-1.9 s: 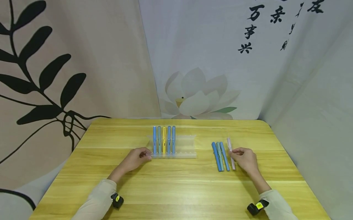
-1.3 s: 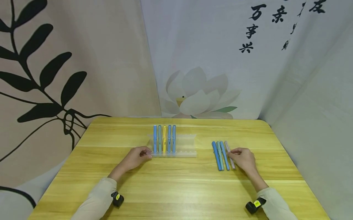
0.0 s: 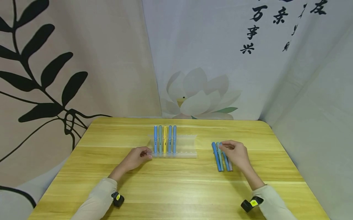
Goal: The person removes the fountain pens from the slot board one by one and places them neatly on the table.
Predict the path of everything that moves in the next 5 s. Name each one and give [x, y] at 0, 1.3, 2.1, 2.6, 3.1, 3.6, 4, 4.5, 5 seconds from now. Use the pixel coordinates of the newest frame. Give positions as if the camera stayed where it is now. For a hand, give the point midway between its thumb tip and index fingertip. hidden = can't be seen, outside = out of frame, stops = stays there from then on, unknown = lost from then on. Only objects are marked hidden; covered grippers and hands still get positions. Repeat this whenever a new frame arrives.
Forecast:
blue fountain pen: [175, 140] [175, 140] [175, 140] [175, 140] [175, 140] [178, 138] [185, 135] [194, 134] [205, 134]
right hand: [216, 144] [180, 142] [171, 140] [170, 140] [170, 140] [173, 137] [180, 134] [190, 133] [202, 133]

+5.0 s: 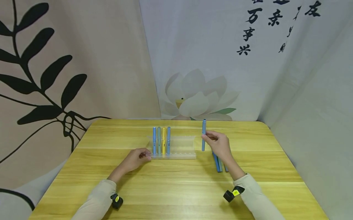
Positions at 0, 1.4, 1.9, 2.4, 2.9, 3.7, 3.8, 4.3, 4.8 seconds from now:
blue fountain pen: [204, 135] [229, 146] [231, 152] [232, 155] [231, 156] stops
right hand: [200, 134] [224, 144] [228, 149] [228, 153] [227, 153] [224, 146] [221, 145] [206, 140] [187, 141]

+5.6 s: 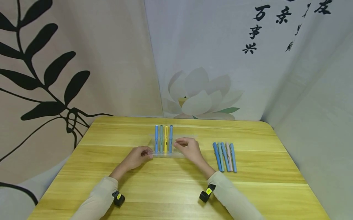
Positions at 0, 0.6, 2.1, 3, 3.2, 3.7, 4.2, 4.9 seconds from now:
blue fountain pen: [171, 140] [171, 140] [185, 135] [211, 135] [218, 135] [231, 141] [240, 147] [241, 155]
right hand: [172, 142] [166, 141] [180, 136] [206, 136] [213, 136] [226, 141] [234, 147] [236, 153]

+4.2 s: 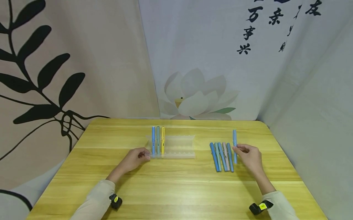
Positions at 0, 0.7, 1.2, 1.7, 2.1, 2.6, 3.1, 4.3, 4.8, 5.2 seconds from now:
blue fountain pen: [236, 147] [236, 154] [236, 157] [234, 158] stops
right hand: [231, 147] [233, 153] [232, 155] [231, 154] [228, 148] [211, 141] [194, 140] [162, 143] [159, 143] [159, 143]

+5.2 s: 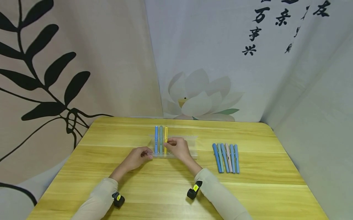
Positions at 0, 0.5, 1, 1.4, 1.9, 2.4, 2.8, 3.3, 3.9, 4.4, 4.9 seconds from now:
yellow fountain pen: [166, 141] [168, 139] [177, 137] [188, 137] [200, 138] [216, 139] [226, 142] [240, 146] [244, 153] [244, 158] [243, 158]
right hand: [162, 143] [163, 140] [172, 138] [183, 137] [195, 137] [211, 138] [222, 141] [235, 146] [240, 152] [239, 156] [238, 157]

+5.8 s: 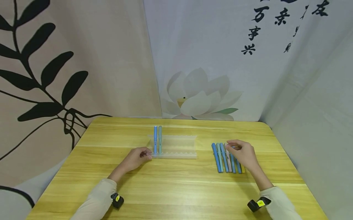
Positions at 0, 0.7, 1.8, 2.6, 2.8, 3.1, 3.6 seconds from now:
right hand: [223, 144] [197, 141] [164, 143] [157, 141] [156, 142] [156, 142] [158, 139]

